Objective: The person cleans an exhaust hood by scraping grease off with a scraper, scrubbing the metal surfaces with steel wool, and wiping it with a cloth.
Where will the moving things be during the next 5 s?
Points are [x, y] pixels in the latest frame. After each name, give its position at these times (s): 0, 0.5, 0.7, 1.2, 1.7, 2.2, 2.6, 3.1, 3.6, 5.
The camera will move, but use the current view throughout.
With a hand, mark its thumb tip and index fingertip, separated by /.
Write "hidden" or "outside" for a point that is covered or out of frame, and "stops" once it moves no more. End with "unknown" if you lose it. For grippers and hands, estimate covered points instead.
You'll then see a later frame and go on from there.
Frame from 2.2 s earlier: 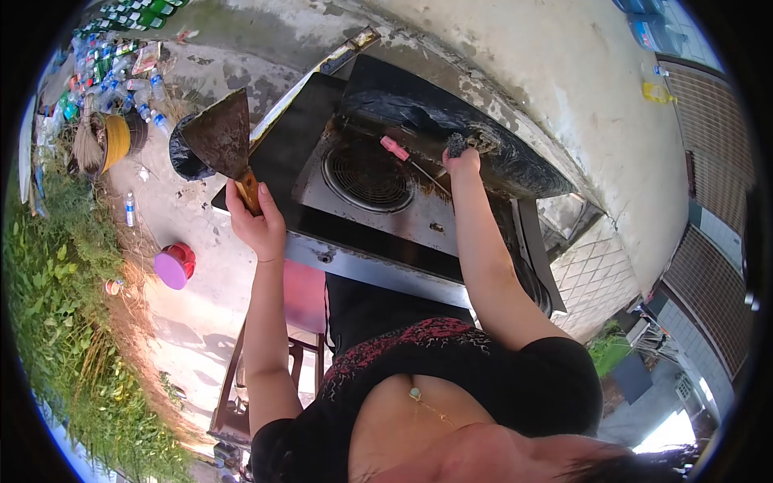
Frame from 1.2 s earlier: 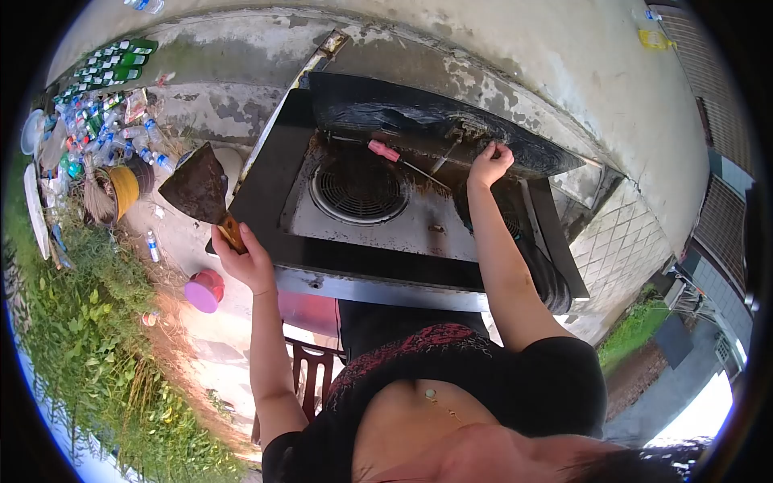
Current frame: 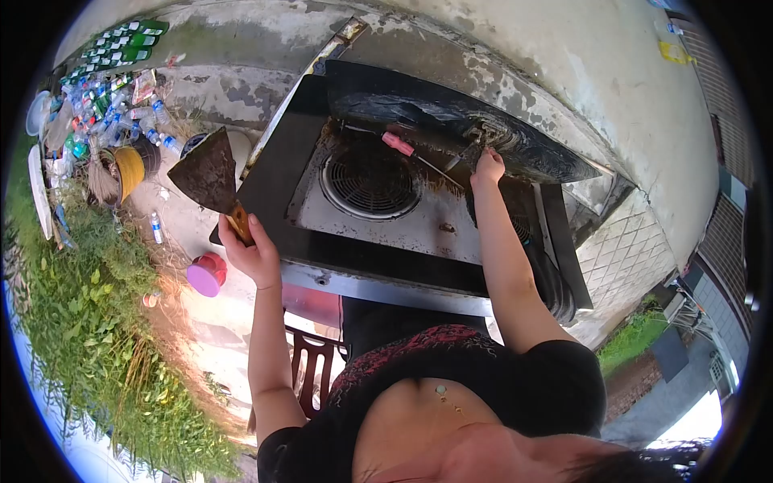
rusty scraper with wooden handle: [213, 184] [216, 182] [210, 185] [178, 209] [167, 239] [174, 229] [174, 223] [180, 222] [182, 222] [167, 227]
steel wool scrubber: [476, 155] [482, 149] [479, 160] [398, 100] [395, 118] [342, 103] [327, 92] [343, 104] [357, 107] [369, 194]
left hand: [250, 216]/[223, 210] [252, 216]/[225, 211] [247, 216]/[222, 212] [208, 231]/[193, 231] [199, 244]/[192, 238] [207, 240]/[196, 236] [202, 241]/[200, 232] [203, 243]/[204, 232] [203, 243]/[202, 232] [197, 241]/[201, 233]
right hand: [483, 145]/[483, 148] [479, 143]/[479, 146] [472, 151]/[475, 148] [410, 117]/[394, 107] [400, 136]/[394, 129] [350, 118]/[339, 112] [330, 107]/[322, 100] [347, 119]/[341, 112] [354, 120]/[349, 112] [359, 200]/[358, 189]

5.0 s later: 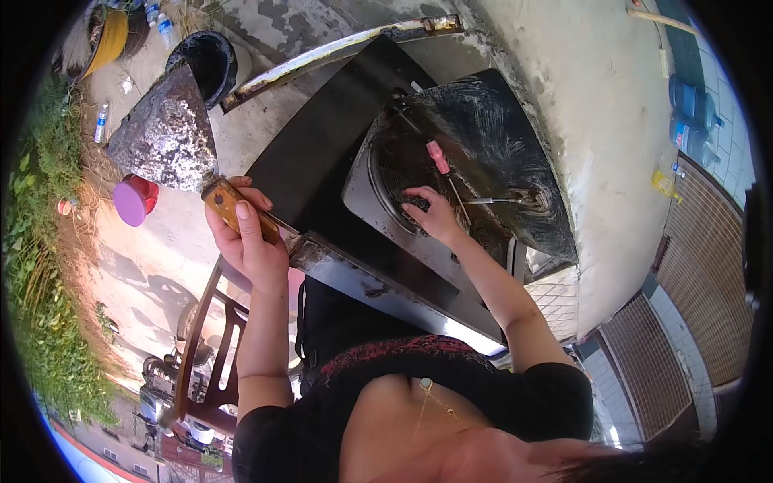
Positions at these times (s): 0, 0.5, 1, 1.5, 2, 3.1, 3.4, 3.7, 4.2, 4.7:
rusty scraper with wooden handle: [181, 151] [213, 128] [209, 130] [188, 164] [186, 166] [188, 158] [196, 157] stops
steel wool scrubber: [415, 205] [399, 173] [422, 162] [396, 135] [393, 136] [377, 142] [369, 162] [366, 170] [360, 188] [364, 209]
left hand: [238, 201]/[241, 186] [260, 199]/[247, 177] [263, 197]/[248, 175] [257, 211]/[234, 189] [256, 211]/[233, 190] [254, 205]/[237, 186] stops
right hand: [404, 207]/[404, 194] [390, 172]/[393, 165] [410, 157]/[412, 150] [386, 132]/[388, 128] [384, 135]/[388, 133] [371, 142]/[375, 139] [360, 160]/[366, 158] [357, 171]/[361, 164] [356, 188]/[356, 186] [356, 218]/[356, 209]

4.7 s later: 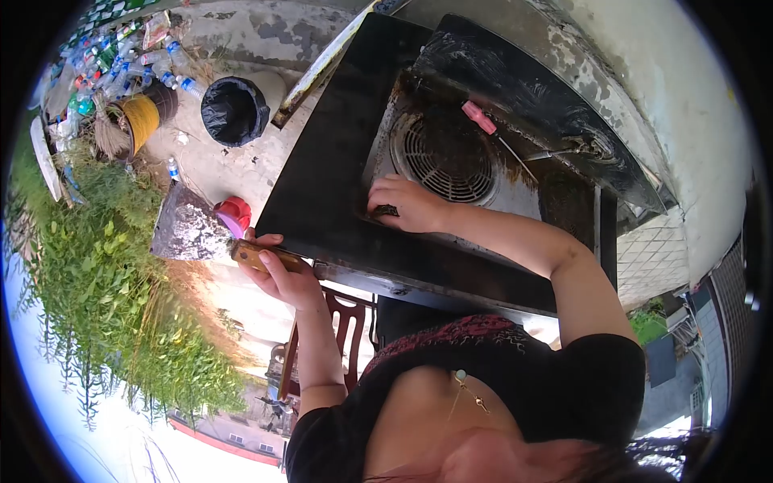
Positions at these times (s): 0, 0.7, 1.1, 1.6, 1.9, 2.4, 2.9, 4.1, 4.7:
steel wool scrubber: [384, 210] [380, 203] [380, 183] [374, 193] [375, 185] [375, 187] [374, 198] [377, 198] [379, 173]
right hand: [379, 221]/[375, 213] [366, 216]/[365, 210] [362, 198]/[363, 193] [359, 201]/[361, 198] [362, 191]/[366, 185] [363, 185]/[367, 180] [363, 206]/[365, 200] [367, 207]/[369, 201] [369, 183]/[371, 178]

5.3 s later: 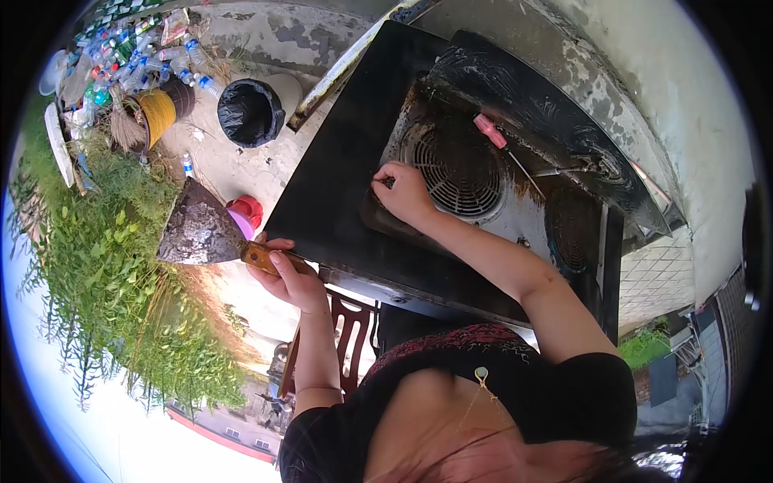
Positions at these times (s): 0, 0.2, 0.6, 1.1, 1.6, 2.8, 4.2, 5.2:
rusty scraper with wooden handle: [213, 235] [213, 235] [213, 234] [214, 233] [215, 235] [240, 215] [252, 207] [248, 197]
steel wool scrubber: [388, 182] [394, 173] [396, 175] [393, 165] [405, 118] [404, 128] [414, 138] [426, 129]
left hand: [270, 252]/[254, 238] [271, 251]/[255, 237] [268, 252]/[255, 237] [269, 250]/[252, 234] [270, 250]/[254, 236] [282, 248]/[266, 216] [291, 248]/[274, 223] [289, 242]/[282, 222]
right hand: [373, 185]/[377, 181] [378, 180]/[381, 178] [387, 177]/[392, 162] [388, 167]/[392, 157] [393, 129]/[401, 124] [403, 119]/[407, 120] [407, 143]/[415, 131] [421, 131]/[427, 123]

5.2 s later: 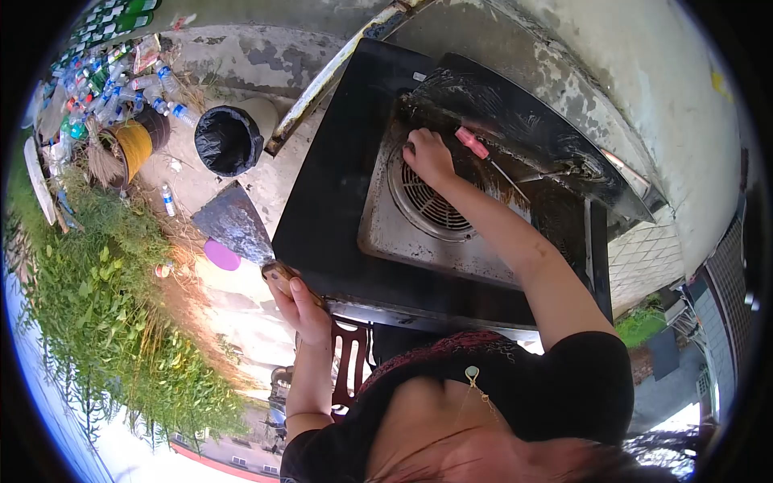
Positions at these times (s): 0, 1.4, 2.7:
steel wool scrubber: [411, 147] [409, 156] [400, 174]
right hand: [405, 150]/[411, 141] [403, 161]/[405, 156] [394, 177]/[396, 170]

